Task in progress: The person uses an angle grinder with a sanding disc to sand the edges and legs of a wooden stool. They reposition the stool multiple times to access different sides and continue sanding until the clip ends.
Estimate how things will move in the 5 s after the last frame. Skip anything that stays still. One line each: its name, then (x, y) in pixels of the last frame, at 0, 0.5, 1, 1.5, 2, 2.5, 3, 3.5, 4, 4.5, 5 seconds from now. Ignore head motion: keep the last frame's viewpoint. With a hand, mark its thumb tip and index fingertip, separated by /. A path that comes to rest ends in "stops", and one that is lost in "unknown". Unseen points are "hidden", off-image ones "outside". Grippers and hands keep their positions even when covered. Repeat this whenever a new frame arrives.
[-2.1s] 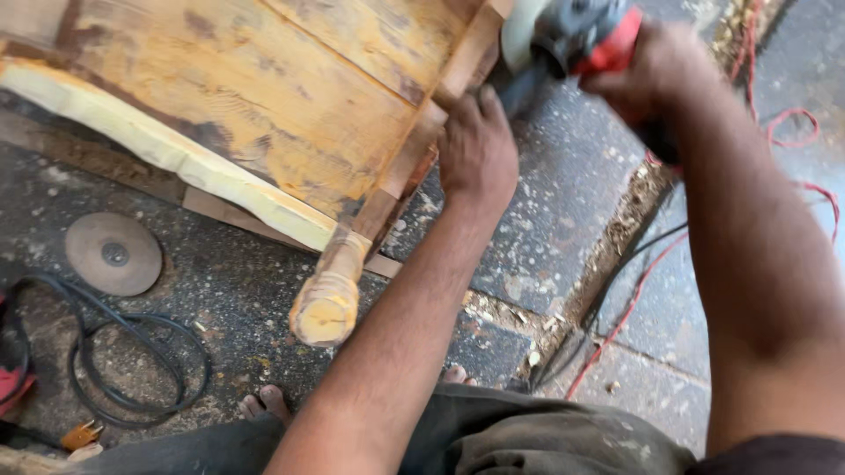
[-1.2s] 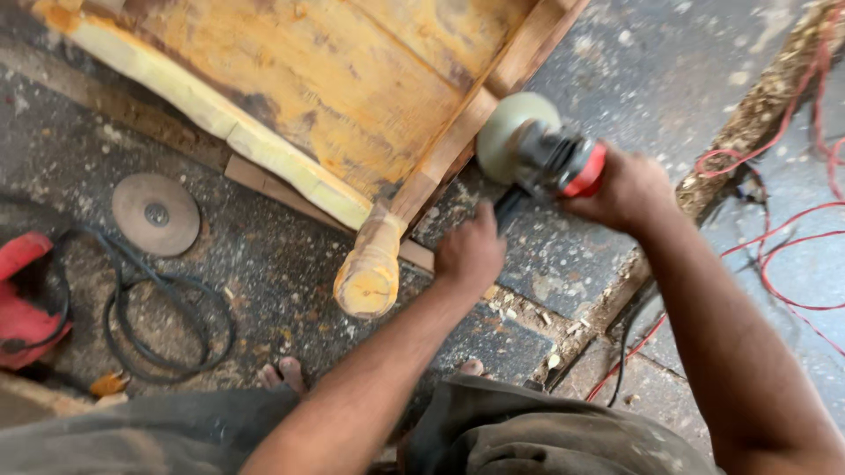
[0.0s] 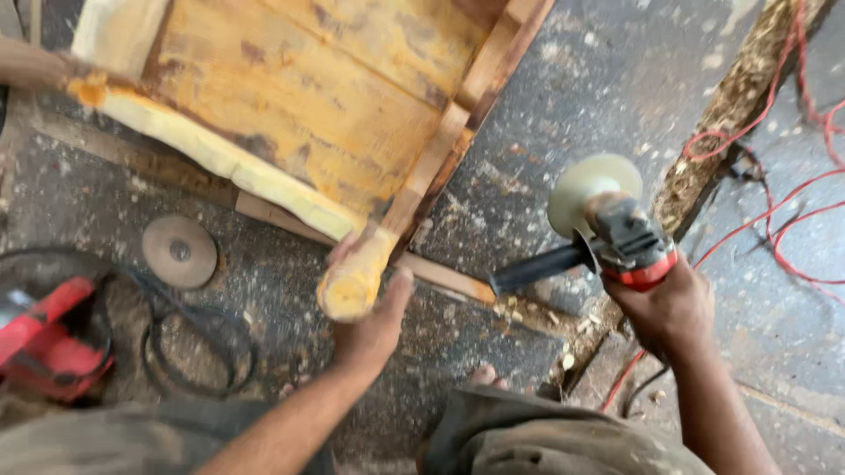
red and black angle grinder: (636, 259) (479, 187) (494, 213) (511, 231) (552, 134) (503, 134) (531, 116) (522, 96) (557, 149) (634, 69) (578, 60)
wooden stool: (317, 86) (327, 62) (319, 68) (315, 61) (290, 47) (279, 50) (275, 48) (269, 40) (278, 55) (276, 40) (279, 3)
left hand: (403, 272)/(367, 235) (313, 234)/(312, 219) (339, 216)/(346, 192) (344, 208)/(351, 187) (350, 216)/(360, 192) (357, 214)/(366, 190) (357, 211)/(369, 188) (360, 212)/(370, 188) (365, 214)/(375, 192) (371, 218)/(380, 191) (375, 217)/(385, 193)
right hand: (604, 270)/(645, 248) (497, 221)/(507, 178) (511, 247)/(514, 197) (504, 261)/(513, 198) (546, 179)/(565, 118) (531, 165)/(534, 120) (540, 157)/(562, 103) (528, 140)/(549, 88) (561, 186)/(588, 123) (603, 123)/(638, 81) (552, 124)/(582, 102)

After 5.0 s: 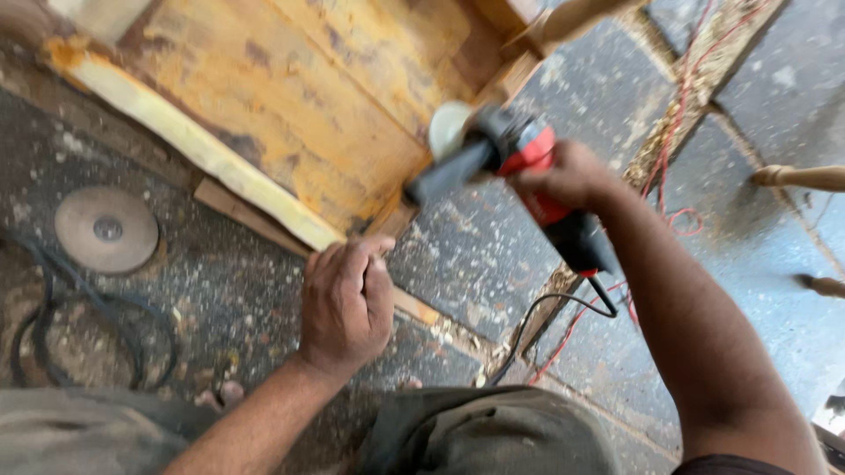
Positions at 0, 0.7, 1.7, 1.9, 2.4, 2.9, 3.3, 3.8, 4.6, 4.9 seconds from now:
red and black angle grinder: (528, 156) (530, 157) (547, 201) (540, 147) (518, 105) (533, 118) (557, 162) (660, 375) (584, 425) (557, 440)
wooden stool: (323, 79) (314, 68) (291, 91) (295, 76) (269, 79) (285, 88) (305, 100) (315, 158) (335, 176) (379, 198)
left hand: (374, 276)/(384, 254) (381, 263)/(390, 242) (383, 262)/(391, 243) (387, 266)/(396, 245) (383, 271)/(392, 250) (384, 268)/(394, 245) (385, 273)/(396, 255) (551, 264)/(557, 254) (65, 321)/(78, 337) (155, 286)/(166, 277)
right hand: (506, 202)/(526, 187) (517, 189)/(523, 172) (536, 215)/(538, 194) (530, 182)/(547, 165) (498, 143)/(532, 107) (509, 144)/(551, 106) (533, 171)/(581, 145) (621, 378)/(666, 380) (553, 430)/(577, 427) (529, 450)/(564, 429)

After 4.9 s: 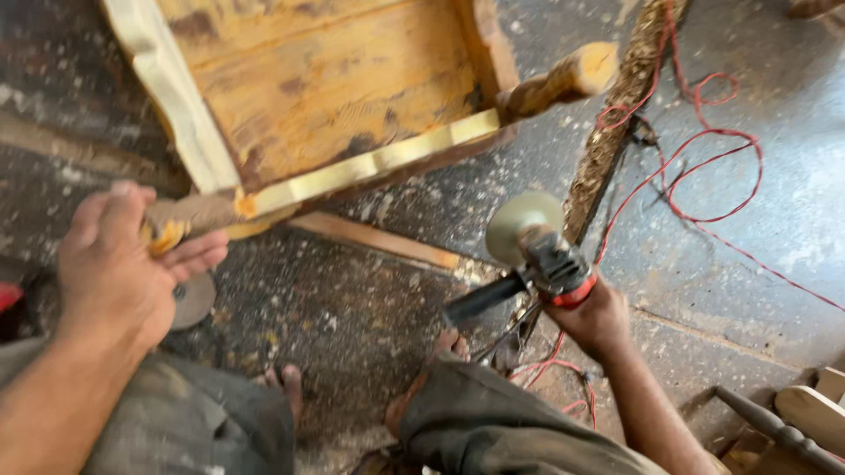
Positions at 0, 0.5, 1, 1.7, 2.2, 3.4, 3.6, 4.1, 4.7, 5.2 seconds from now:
red and black angle grinder: (565, 284) (690, 204) (661, 161) (698, 76) (351, 193) (336, 164) (350, 139) (348, 117) (393, 137) (434, 218)
wooden stool: (323, 73) (319, 75) (304, 78) (312, 94) stops
left hand: (131, 193)/(142, 194) (242, 231)/(197, 196) (295, 244)/(263, 188) (331, 317)/(322, 278) (332, 264)/(302, 248) (353, 226)/(346, 224) (357, 220)/(344, 220) (356, 180)/(345, 194) (387, 193)/(385, 205) (371, 200)/(360, 208)
right hand: (542, 300)/(570, 274) (654, 236)/(672, 206) (639, 199)/(677, 158) (648, 145)/(680, 95) (357, 228)/(359, 160) (359, 188)/(361, 144) (351, 186)/(364, 134) (369, 147)/(374, 113) (400, 185)/(415, 152) (424, 243)/(455, 203)

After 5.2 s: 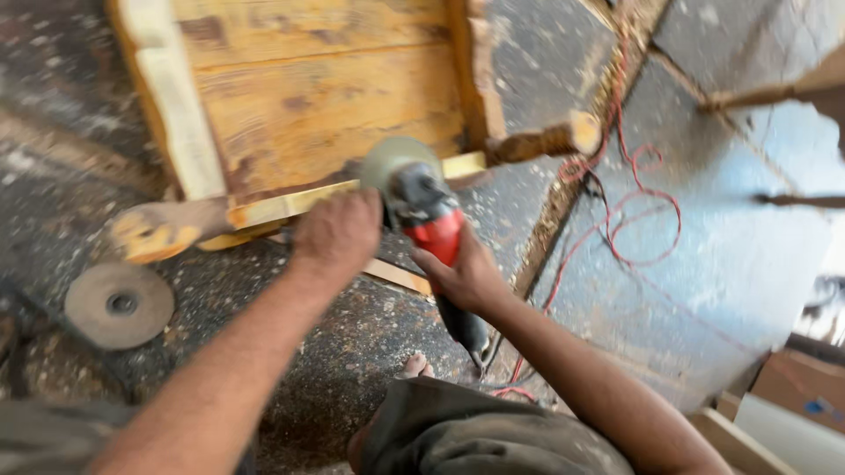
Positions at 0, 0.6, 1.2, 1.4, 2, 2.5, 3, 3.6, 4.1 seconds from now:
red and black angle grinder: (433, 235) (437, 235) (440, 236) (470, 225) (481, 205) (493, 194) (490, 190) (504, 197) (371, 253)
left hand: (374, 207)/(360, 213) (380, 214)/(374, 212) (378, 250)/(370, 252) (407, 231)/(395, 227) (435, 206)/(429, 201) (438, 219)/(429, 221) (440, 209)/(441, 220) (463, 211)/(456, 213) (331, 288)/(320, 286)
right hand: (420, 258)/(452, 221) (427, 254)/(442, 219) (443, 269)/(451, 218) (462, 252)/(484, 190) (472, 234)/(494, 149) (483, 228)/(495, 148) (487, 232)/(508, 150) (489, 239)/(517, 159) (371, 287)/(376, 211)

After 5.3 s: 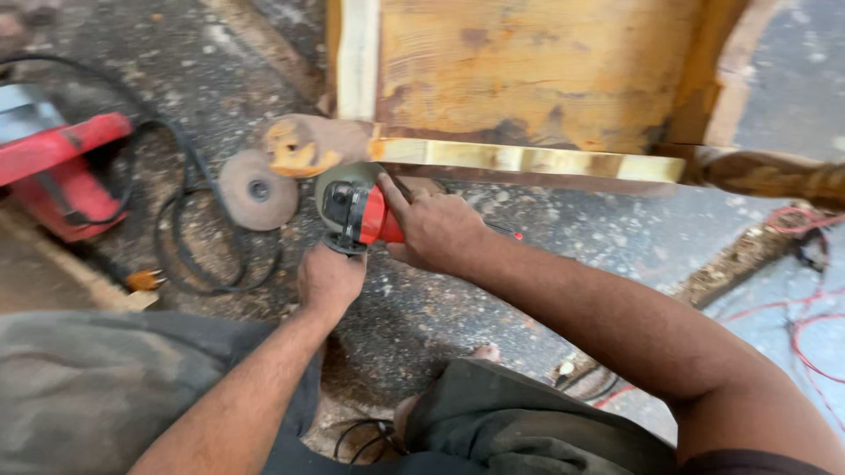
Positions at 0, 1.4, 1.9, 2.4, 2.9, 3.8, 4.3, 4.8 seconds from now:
red and black angle grinder: (378, 215) (629, 277) (703, 353) (700, 451) outside (388, 103) (497, 209) (401, 150)
wooden stool: (522, 66) (522, 66) (522, 66) (594, 61) (612, 94) stops
left hand: (371, 246)/(353, 248) (577, 239)/(571, 244) (413, 158)/(373, 101) (558, 301)/(564, 304) (758, 256)/(714, 223) (332, 77)/(324, 73) (444, 162)/(442, 158) (335, 120)/(334, 114)
right hand: (398, 248)/(398, 168) (607, 297)/(631, 282) (672, 345)/(693, 339) (673, 439)/(701, 440) outside (374, 117)/(435, 118) (468, 218)/(504, 214) (390, 185)/(434, 141)

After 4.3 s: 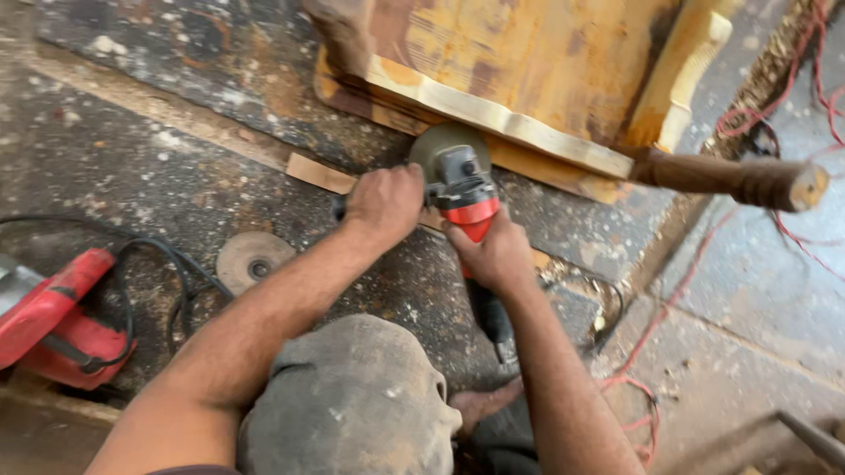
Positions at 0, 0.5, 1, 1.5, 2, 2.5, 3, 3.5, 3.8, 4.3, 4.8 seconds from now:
red and black angle grinder: (470, 214) (361, 194) (412, 204) (551, 303) (471, 146) (474, 131) (523, 238) (541, 185) (562, 153) (531, 177) (631, 254)
left hand: (405, 189)/(402, 186) (293, 189)/(290, 184) (351, 183)/(347, 173) (506, 243)/(503, 243) (386, 125)/(382, 131) (399, 112)/(388, 117) (448, 184)/(441, 177) (465, 145)/(456, 137) (473, 137)/(462, 129) (466, 153)/(451, 139) (590, 178)/(593, 163)
right hand: (445, 233)/(480, 215) (357, 231)/(386, 175) (415, 251)/(451, 200) (521, 333)/(560, 301) (473, 216)/(502, 148) (488, 194)/(516, 126) (508, 293)/(558, 235) (546, 244)/(574, 169) (546, 220)/(578, 146) (548, 258)/(587, 187) (604, 314)/(683, 277)

